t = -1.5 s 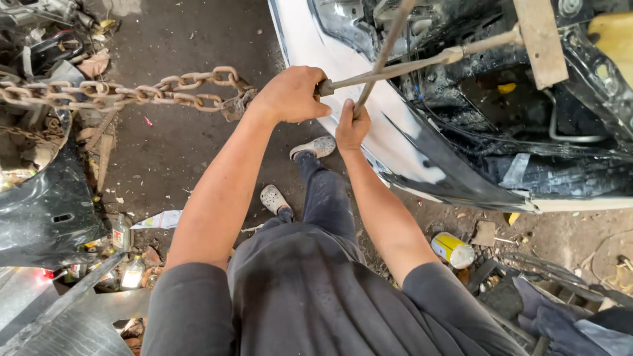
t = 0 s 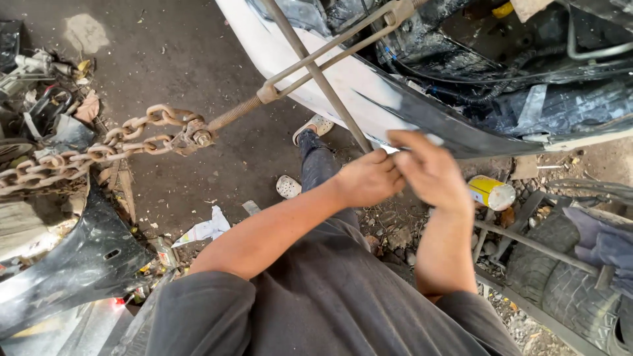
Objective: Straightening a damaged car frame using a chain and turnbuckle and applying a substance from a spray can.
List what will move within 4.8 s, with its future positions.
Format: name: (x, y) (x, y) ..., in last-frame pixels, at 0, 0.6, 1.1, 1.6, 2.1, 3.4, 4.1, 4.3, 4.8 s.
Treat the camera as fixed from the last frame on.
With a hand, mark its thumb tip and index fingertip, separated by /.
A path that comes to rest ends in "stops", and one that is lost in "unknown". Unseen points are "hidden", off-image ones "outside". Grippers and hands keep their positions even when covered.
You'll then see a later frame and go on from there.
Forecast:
long steel bar: (324, 87) (315, 89) (308, 61) (299, 88) (382, 163) hidden (352, 91) (357, 89) (324, 96)
rusty turnbuckle: (334, 51) (328, 69) (344, 84) (329, 86) (372, 88) (353, 73) (277, 83) (276, 82) (327, 46)
left hand: (391, 187)/(391, 184) outside unknown
right hand: (397, 153)/(394, 134) (355, 167)/(361, 146) (341, 153)/(347, 129) (393, 145)/(381, 135) (377, 192)/(374, 159) (292, 97)/(294, 93) (376, 160)/(378, 147) (433, 154)/(419, 152) (375, 157)/(373, 136)

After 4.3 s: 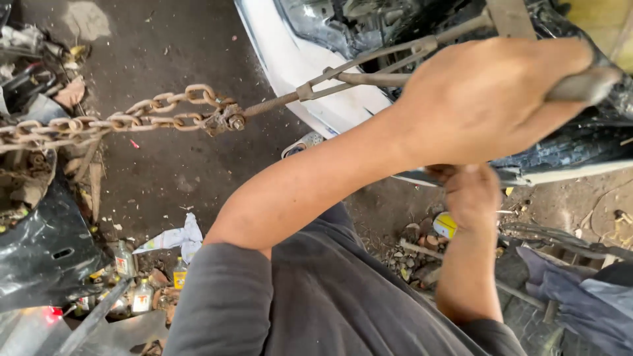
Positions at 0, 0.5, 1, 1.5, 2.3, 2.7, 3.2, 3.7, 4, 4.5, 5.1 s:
long steel bar: (455, 82) (361, 94) (357, 68) (352, 62) (361, 82) (367, 94) (373, 90) (343, 83) (332, 86) (307, 70) (452, 115)
rusty turnbuckle: (366, 68) (384, 45) (443, 57) (422, 61) (380, 62) (364, 62) (402, 42) (383, 44) (410, 56) (526, 153) (570, 172)
left hand: (588, 100)/(550, 86) (388, 205)/(391, 199) (355, 30)/(345, 13) outside/(393, 18) unknown
right hand: (466, 160)/(450, 157) (413, 158)/(409, 137) (361, 151)/(357, 152) (304, 133)/(311, 127) (493, 98)/(464, 83) (440, 175)/(469, 119) (405, 174)/(418, 156) (352, 168)/(358, 159) (340, 155)/(345, 147) (328, 164)/(338, 147) (326, 150)/(320, 142)

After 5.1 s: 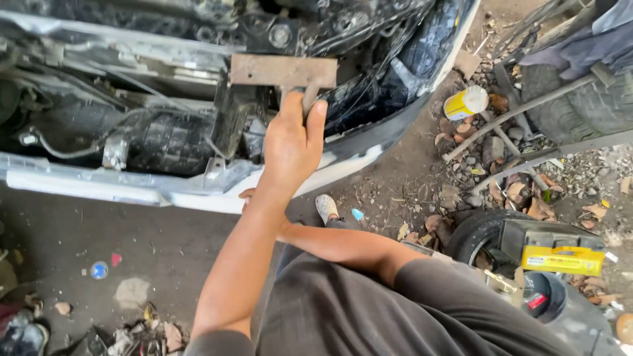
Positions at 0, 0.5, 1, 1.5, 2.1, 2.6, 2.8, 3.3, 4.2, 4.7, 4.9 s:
long steel bar: (305, 107) (298, 160) (319, 163) (404, 167) (428, 202) (428, 218) (427, 220) (385, 204) (264, 243) (232, 297) (228, 257)
rusty turnbuckle: (187, 169) (139, 147) stops
small black and pink lighter: hidden hidden hidden hidden hidden (447, 262) (444, 268) (450, 234) (341, 246) (311, 254) (291, 250)
left hand: (320, 107)/(308, 107) (297, 134)/(295, 123) (318, 179)/(313, 165) (408, 184)/(401, 190) (422, 217)/(415, 216) (422, 226)/(414, 223) (422, 226)/(414, 222) (397, 211)/(387, 208) (283, 241)/(277, 239) (244, 295)/(242, 295) (234, 263)/(227, 268)
right hand: (250, 202)/(243, 199) (295, 221)/(295, 220) (344, 229)/(341, 227) (427, 259)/(429, 255) (450, 249)/(449, 250) (439, 265)/(442, 270) (443, 271)/(445, 276) (457, 230)/(463, 229) (339, 240)/(336, 227) (308, 251)/(305, 236) (291, 240)/(288, 226)

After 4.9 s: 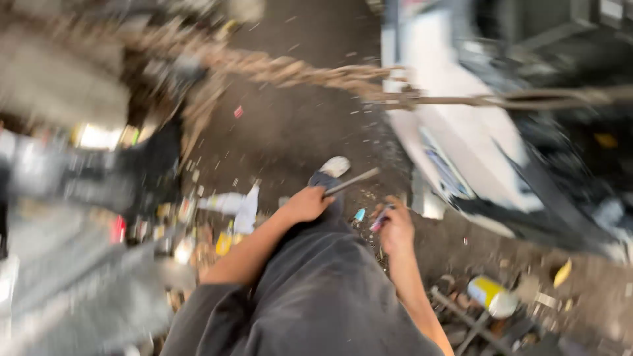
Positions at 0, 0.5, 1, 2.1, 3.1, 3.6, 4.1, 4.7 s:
long steel bar: (331, 191) (388, 176) (432, 204) (429, 214) (406, 143) (411, 148) hidden hidden
gas canister with brass torch head: outside outside outside (493, 308) (412, 165) (409, 171) stops
small black and pink lighter: (381, 220) (433, 207) (431, 231) hidden hidden hidden hidden hidden
left hand: (335, 199)/(323, 200) (384, 184)/(372, 181) (426, 208)/(417, 200) (407, 217)/(422, 215) (392, 194)/(392, 162) (385, 197)/(393, 166) stops
right hand: (389, 211)/(391, 198) (446, 200)/(448, 192) (448, 227)/(449, 220) (477, 306)/(496, 318) (445, 178)/(441, 173) (444, 170)/(440, 176) (435, 162)/(440, 163) (439, 162)/(446, 175)

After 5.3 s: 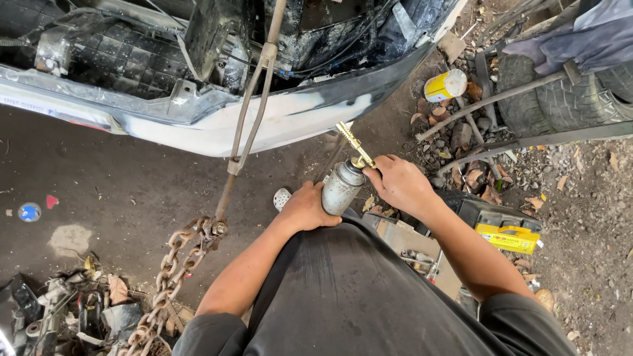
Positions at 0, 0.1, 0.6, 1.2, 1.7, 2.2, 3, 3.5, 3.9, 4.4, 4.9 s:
long steel bar: (331, 160) (331, 160) (321, 156) (325, 167) (328, 176) (325, 175) hidden hidden hidden (329, 140) (273, 227)
gas canister with brass torch head: (342, 187) (343, 186) (331, 179) (340, 189) (340, 195) (338, 191) (347, 184) (346, 185) (342, 179) (323, 181) (317, 142)
small black and pink lighter: hidden hidden (395, 173) (401, 133) (346, 137) (346, 137) (401, 165) (398, 166) (383, 178) (344, 190) (329, 147)
left hand: (339, 222)/(324, 190) (338, 222)/(324, 190) (332, 216)/(322, 184) (335, 223)/(329, 189) (333, 228)/(330, 195) (332, 227)/(329, 195) (343, 217)/(342, 191) (343, 219)/(341, 190) (343, 213)/(339, 186) (320, 221)/(315, 196) (272, 266)/(274, 236)
right hand: (366, 171)/(379, 169) (367, 172)/(380, 172) (387, 174)/(384, 145) (397, 125)/(395, 109) (349, 111)/(337, 137) (346, 119)/(336, 142) (380, 156)/(382, 150) (376, 156)/(379, 152) (359, 183)/(369, 152) (326, 207)/(331, 167) (313, 162)/(331, 142)

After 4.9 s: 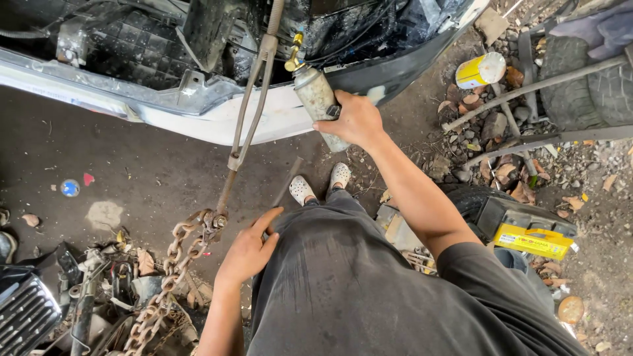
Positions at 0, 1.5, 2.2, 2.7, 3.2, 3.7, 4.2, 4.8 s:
long steel bar: (277, 198) (131, 204) (209, 137) (213, 132) (211, 131) (226, 122) (225, 120) (230, 120)
gas canister with brass torch head: (320, 107) (298, 95) (308, 70) (310, 66) (301, 62) (304, 63) (306, 61) (311, 63)
small black and pink lighter: (333, 112) (312, 100) (321, 76) (322, 67) (310, 60) (316, 64) (315, 64) (322, 64)
left hand: (277, 236)/(278, 207) (138, 194)/(117, 187) (217, 130)/(222, 140) (221, 127)/(229, 131) (217, 125)/(224, 130) (231, 113)/(225, 114) (229, 110)/(223, 108) (234, 110)/(231, 112)
right hand: (317, 129)/(336, 106) (293, 116)/(320, 98) (301, 93)/(323, 61) (305, 87)/(324, 62) (293, 80)/(316, 63) (297, 80)/(322, 67) (296, 79)/(322, 66) (302, 79)/(330, 67)

